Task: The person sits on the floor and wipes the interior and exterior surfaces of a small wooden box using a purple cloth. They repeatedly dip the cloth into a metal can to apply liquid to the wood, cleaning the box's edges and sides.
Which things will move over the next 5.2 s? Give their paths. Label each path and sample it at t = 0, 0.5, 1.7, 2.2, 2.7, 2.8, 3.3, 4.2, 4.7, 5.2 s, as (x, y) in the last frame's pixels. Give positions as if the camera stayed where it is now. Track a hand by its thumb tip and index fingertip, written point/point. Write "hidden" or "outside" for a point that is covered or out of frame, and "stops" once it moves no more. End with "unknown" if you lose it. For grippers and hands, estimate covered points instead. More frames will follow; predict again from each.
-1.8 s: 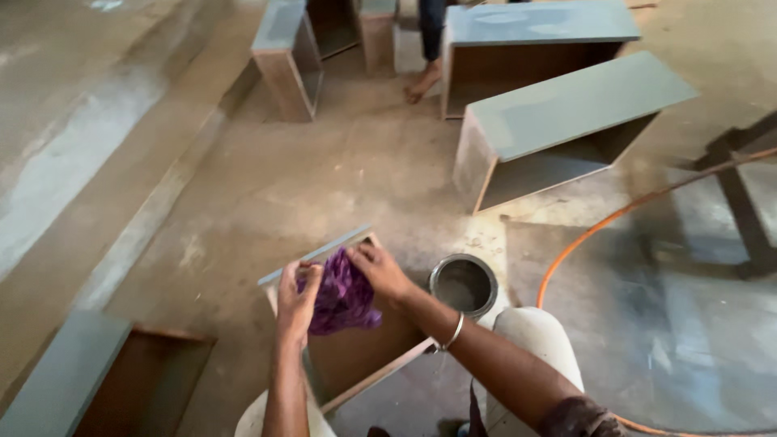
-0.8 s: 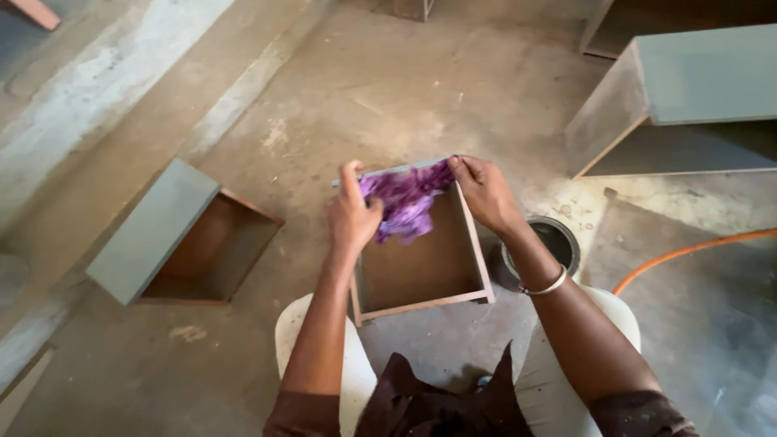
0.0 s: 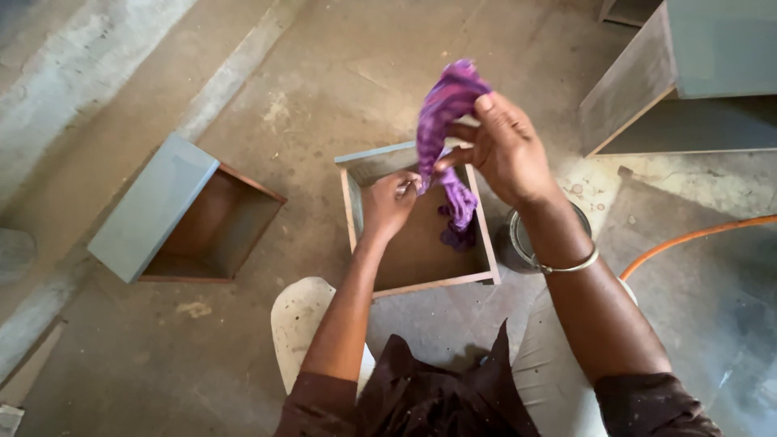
purple striped cloth: (439, 134) (431, 132) (393, 88) (339, 111) (343, 157) (366, 166) (418, 204) (433, 210) (440, 235) (446, 225)
left hand: (425, 183)/(422, 176) (388, 147)/(389, 146) outside unknown
right hand: (482, 102)/(447, 99) (499, 94)/(483, 94) (566, 33)/(557, 40) (471, 181)/(461, 177) (475, 181)/(462, 161) (478, 179)/(465, 153) (431, 194)/(429, 150) (460, 184)/(434, 187) (455, 209)/(448, 197) (489, 205)/(469, 203)

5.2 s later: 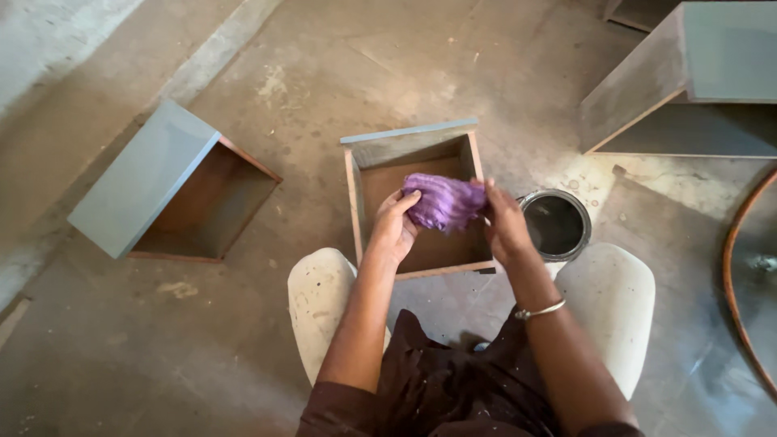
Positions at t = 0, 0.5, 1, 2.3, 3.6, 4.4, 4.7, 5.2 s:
purple striped cloth: (443, 202) (445, 216) (441, 222) (465, 212) (514, 195) (540, 254) (564, 256) (567, 251)
left hand: (416, 191)/(424, 184) (416, 197)/(421, 195) (431, 200)/(422, 193) (449, 197)/(440, 188) (483, 205)/(479, 204) (475, 258)/(477, 254) (508, 271)/(494, 259) (531, 263)/(511, 240)
right hand: (486, 181)/(465, 181) (451, 192)/(445, 189) (453, 205)/(460, 173) (476, 204)/(465, 199) (525, 182)/(510, 171) (541, 251)/(537, 241) (568, 243)/(554, 243) (568, 243)/(555, 235)

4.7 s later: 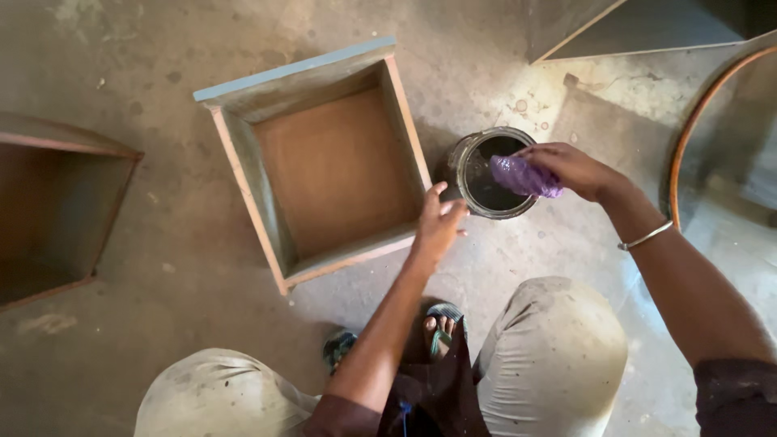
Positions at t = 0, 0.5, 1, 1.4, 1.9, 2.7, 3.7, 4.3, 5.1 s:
purple striped cloth: (523, 176) (527, 172) (512, 184) (479, 216) (433, 212) (410, 173) (371, 74) (364, 90) (305, 109)
wooden drawer with blue-grey front: (321, 166) (321, 166) (321, 166) (321, 166) (308, 173) (289, 177) (303, 184) (332, 161) (328, 171)
open metal can: (497, 174) (509, 163) (509, 157) (499, 156) stops
left hand: (461, 202)/(446, 186) (487, 190)/(463, 163) (486, 175)/(468, 150) (393, 188)/(387, 175) (393, 209)/(385, 197) (390, 210)/(383, 203) (386, 190)/(380, 179) (373, 209)/(357, 209) (379, 219)/(364, 210)
right hand: (528, 162)/(513, 161) (529, 164)/(514, 153) (514, 195)/(511, 185) (482, 221)/(475, 196) (436, 230)/(423, 199) (410, 174)/(402, 142) (363, 82)/(365, 56) (378, 90)/(386, 68) (298, 104)/(304, 96)

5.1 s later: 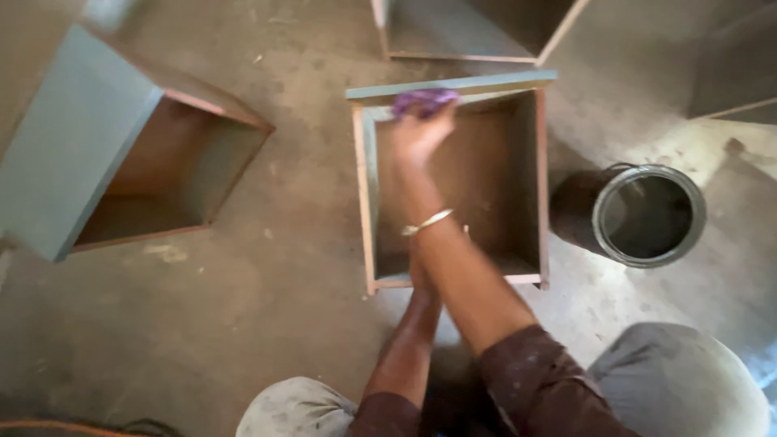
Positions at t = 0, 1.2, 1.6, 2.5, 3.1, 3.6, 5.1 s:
purple striped cloth: (422, 103) (350, 152) (350, 125) (360, 242) (372, 251) (371, 304) hidden
wooden drawer with blue-grey front: (452, 185) (431, 189) (426, 190) (411, 189) (427, 222) (427, 222) (455, 195)
left hand: (465, 235)/(452, 220) (451, 236)/(443, 225) (451, 233)/(442, 236) (453, 227)/(439, 213) (326, 290)/(316, 288) (327, 269)/(319, 262) (499, 285)/(476, 268)
right hand: (418, 97)/(425, 90) (346, 154)/(351, 125) (359, 154)/(338, 133) (382, 244)/(357, 246) (394, 271)/(365, 269) (392, 307)/(365, 302) (614, 217)/(613, 208)

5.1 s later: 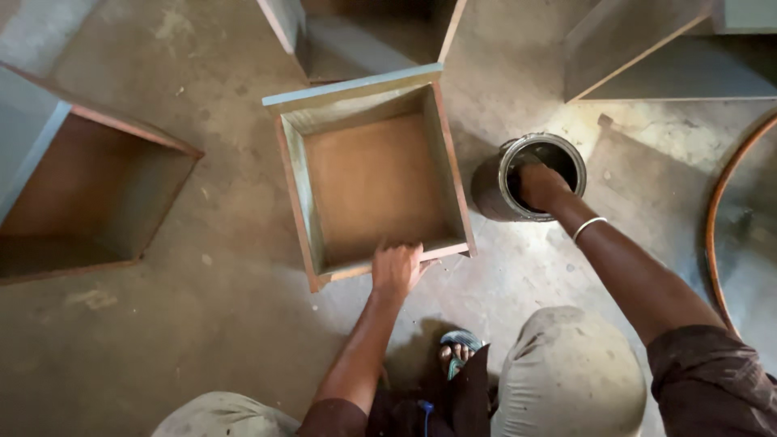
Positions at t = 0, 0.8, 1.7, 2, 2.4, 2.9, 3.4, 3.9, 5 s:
purple striped cloth: hidden (542, 175) (366, 276) (380, 286) (471, 250) (448, 276) (482, 280) (461, 264) (465, 279)
wooden drawer with blue-grey front: (370, 180) (366, 176) (374, 188) (374, 192) (385, 189) (393, 195) (403, 189) (413, 171) (430, 177)
left hand: (438, 261)/(415, 251) (444, 251)/(422, 246) (361, 230)/(355, 215) (366, 223)/(360, 209) (382, 236)/(380, 221) (406, 242)/(403, 225) (433, 249)/(431, 236) (446, 253)/(439, 237) (444, 247)/(429, 247)
right hand: (527, 184)/(526, 177) (537, 184)/(535, 176) (384, 300)/(360, 282) (396, 307)/(372, 286) (469, 269)/(447, 252) (467, 289)/(446, 263) (484, 297)/(477, 277) (459, 268)/(471, 256) (472, 277)/(468, 258)

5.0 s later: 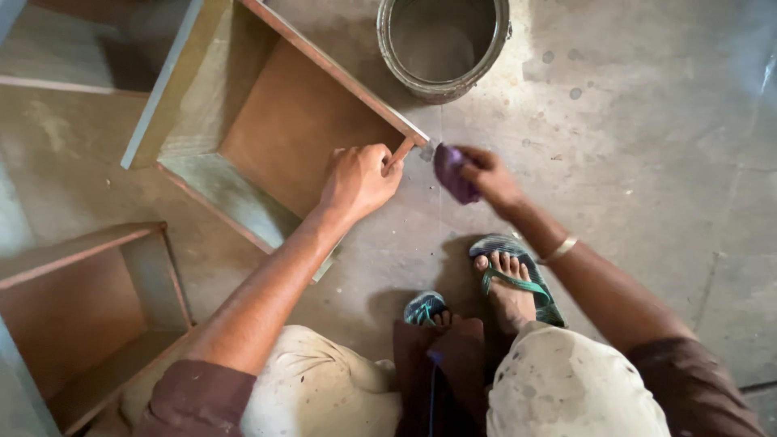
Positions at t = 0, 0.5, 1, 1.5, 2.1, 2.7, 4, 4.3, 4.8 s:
purple striped cloth: (455, 172) (483, 127) (518, 69) (522, 133) (448, 167) (442, 172) (412, 188) (379, 240) (378, 248)
wooden drawer with blue-grey front: (285, 127) (271, 134) (290, 129) (300, 129) (327, 115) (318, 117) (341, 122) (356, 131) (355, 132)
left hand: (400, 163)/(387, 170) (401, 170)/(399, 159) (417, 169)/(408, 156) (434, 142)/(425, 127) (428, 130)/(417, 110) (434, 141)/(423, 141) (415, 155)/(404, 138) (413, 153)/(400, 136) (428, 167)/(417, 156)
right hand: (460, 167)/(450, 147) (444, 46)/(443, 43) (506, 51)/(510, 61) (528, 124)/(508, 116) (446, 171)/(452, 156) (440, 181)/(448, 163) (410, 190)/(418, 174) (379, 233)/(370, 233) (372, 242)/(371, 246)

